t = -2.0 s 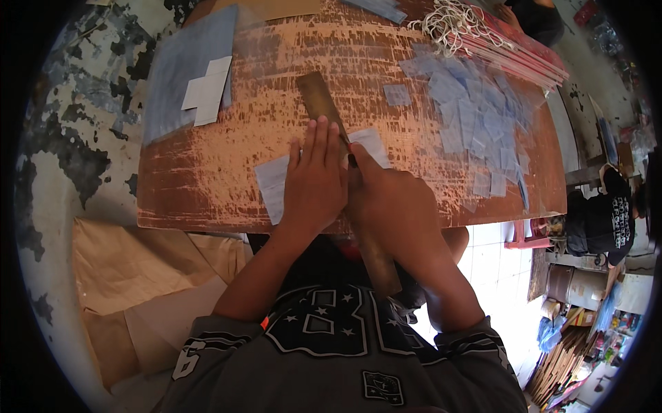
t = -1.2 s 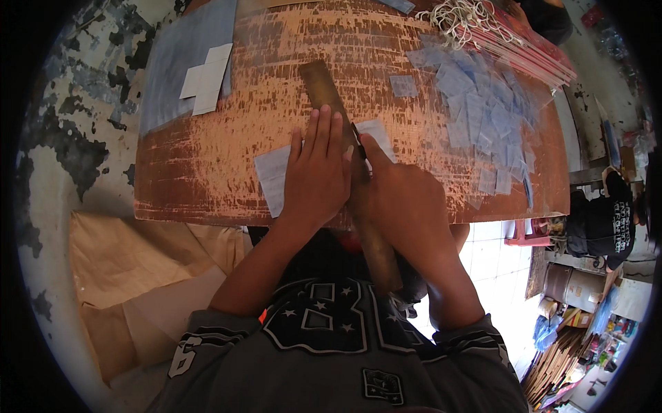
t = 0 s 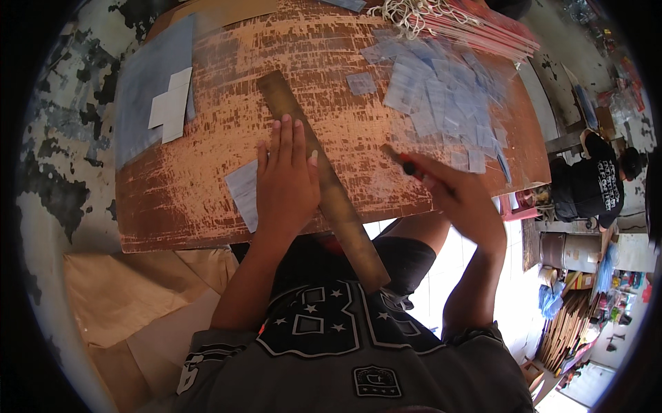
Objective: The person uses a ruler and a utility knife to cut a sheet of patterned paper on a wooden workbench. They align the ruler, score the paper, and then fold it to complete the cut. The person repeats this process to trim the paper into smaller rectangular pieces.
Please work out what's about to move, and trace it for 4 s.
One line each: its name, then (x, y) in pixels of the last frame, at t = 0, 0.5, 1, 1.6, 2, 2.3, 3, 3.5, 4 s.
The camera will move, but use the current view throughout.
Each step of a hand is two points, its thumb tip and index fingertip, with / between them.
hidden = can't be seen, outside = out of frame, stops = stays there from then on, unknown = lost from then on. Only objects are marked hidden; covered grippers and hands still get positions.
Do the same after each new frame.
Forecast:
long brown ruler: (326, 183) (323, 185) (321, 186) (320, 182) (320, 175) (324, 163) (431, 72) stops
red utility knife: (414, 170) (460, 151) (479, 121) (434, 111) stops
rectangular stack of translucent bluish sheets: (246, 192) (245, 192) (243, 191) (242, 193) (244, 195) (244, 189) (287, 177) (287, 177) (281, 182)
right hand: (431, 179)/(418, 153) (462, 173)/(450, 146) (471, 141)/(485, 112) (444, 134)/(451, 113) (351, 264)/(369, 226) (358, 250)/(382, 197) (477, 124)/(479, 99) (349, 150)/(347, 124) (337, 152)/(339, 126)

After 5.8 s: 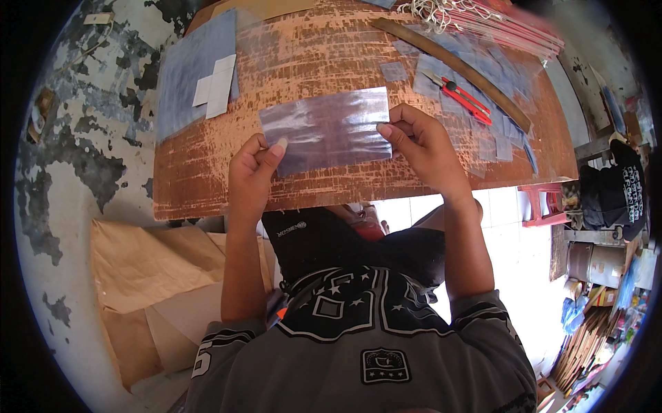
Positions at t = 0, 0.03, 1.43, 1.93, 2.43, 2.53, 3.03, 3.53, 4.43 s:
rectangular stack of translucent bluish sheets: (327, 130) (327, 130) (333, 140) (327, 138) (358, 151) (363, 151) (364, 165) (363, 162) (345, 151)
left hand: (280, 147)/(281, 150) (278, 146)/(279, 151) (281, 151)/(283, 158) (273, 151)/(273, 155) (314, 162)/(310, 160) (318, 169)/(313, 164) (322, 177)/(320, 166) (318, 172)/(316, 164) (298, 168)/(284, 147)
right hand: (382, 131)/(383, 129) (382, 130)/(382, 130) (411, 157)/(416, 169) (428, 155)/(412, 137) (414, 152)/(415, 142) (411, 156)/(414, 144) (411, 175)/(407, 162) (417, 176)/(416, 169) (398, 184)/(381, 184)

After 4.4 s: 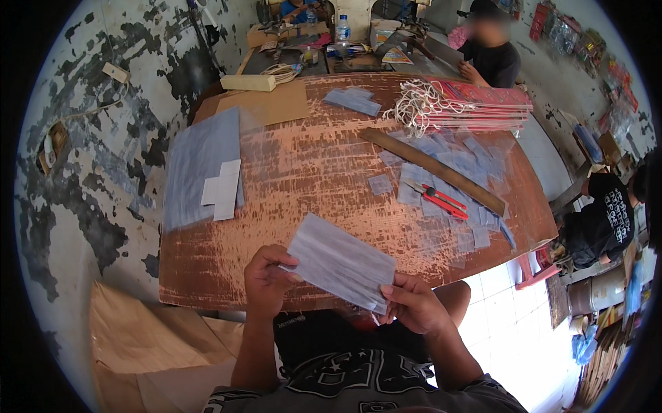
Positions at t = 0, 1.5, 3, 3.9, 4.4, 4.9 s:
rectangular stack of translucent bluish sheets: (340, 262) (346, 256) (340, 243) (338, 248) stops
left hand: (301, 278)/(289, 259) (304, 273)/(297, 267) (325, 267)/(326, 277) (319, 267)/(317, 277) (294, 271)/(291, 271) (222, 209)/(214, 205)
right hand: (387, 287)/(373, 287) (395, 260)/(396, 256) (379, 260)/(378, 262) (393, 256)/(392, 257) (379, 260)/(379, 248) (381, 257)/(380, 246)

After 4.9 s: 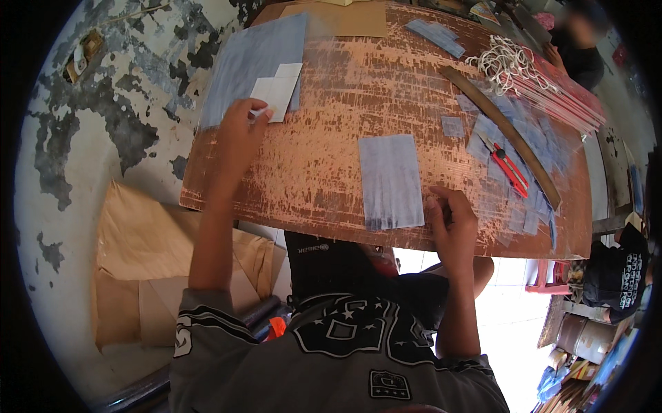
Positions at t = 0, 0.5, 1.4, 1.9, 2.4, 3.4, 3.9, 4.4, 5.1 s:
white T-shaped card template: (276, 92) (269, 89) (419, 177) (405, 176) (400, 182) (395, 182) stops
left hand: (270, 111)/(261, 108) (262, 95)/(243, 96) (355, 192)/(353, 185) (359, 194)/(359, 178) (360, 197)/(360, 180) (362, 199)/(363, 180) (361, 201)/(366, 186) (366, 202)/(365, 190) (361, 201)/(363, 188)
right hand: (433, 204)/(435, 191) (428, 205)/(433, 192) (436, 180)/(444, 162) (422, 177)/(431, 158) (416, 184)/(427, 164) (415, 185)/(425, 166) (415, 187)/(424, 166) (414, 186)/(423, 169) (421, 227)/(422, 204)

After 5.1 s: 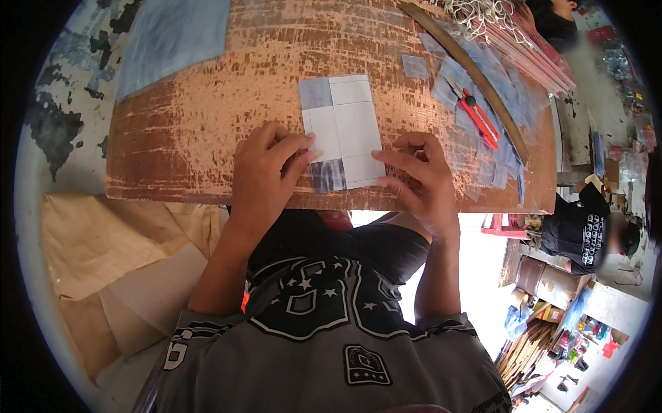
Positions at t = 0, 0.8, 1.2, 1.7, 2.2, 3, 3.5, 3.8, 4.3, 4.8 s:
rectangular stack of translucent bluish sheets: (336, 132) (339, 130) (340, 129) (347, 129) (344, 131) (346, 130) (349, 130) (366, 138) (364, 145) (366, 144)
left hand: (305, 156)/(307, 139) (309, 157)/(307, 141) (309, 156)/(307, 138) (308, 155)/(307, 136) (307, 155)/(306, 137) (302, 152)/(303, 135) (305, 154)/(304, 141) (337, 122)/(343, 103) (342, 111)/(350, 96) (342, 108)/(360, 96)
right hand: (380, 182)/(380, 155) (374, 186)/(371, 165) (372, 187)/(371, 164) (374, 188)/(373, 164) (374, 187)/(372, 164) (371, 189)/(371, 168) (371, 188)/(372, 168) (372, 188)/(371, 167) (369, 188)/(368, 169) (367, 188)/(367, 173)

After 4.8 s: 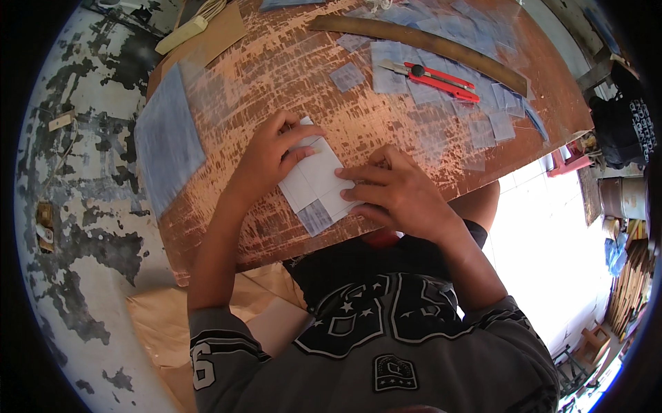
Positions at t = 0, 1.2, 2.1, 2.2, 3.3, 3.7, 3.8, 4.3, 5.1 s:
rectangular stack of translucent bluish sheets: (314, 188) (313, 185) (321, 182) (321, 181) (307, 183) (299, 195) (297, 192) (331, 99) (300, 155)
white T-shaped card template: (317, 174) (314, 174) (322, 170) (322, 170) (310, 173) (304, 186) (301, 184) (342, 102) (305, 164)
left hand: (310, 153)/(319, 134) (323, 151)/(318, 126) (324, 148)/(297, 123) (324, 148)/(297, 123) (307, 157)/(284, 134) (304, 174)/(275, 149) (299, 173)/(272, 139) (303, 183)/(301, 163) (274, 197)/(269, 204)
right hand: (362, 212)/(353, 199) (343, 199)/(347, 189) (344, 192)/(355, 160) (343, 191)/(355, 160) (335, 194)/(353, 170) (332, 212)/(332, 191) (329, 211)/(328, 194) (339, 151)/(331, 139) (366, 155)/(367, 146)

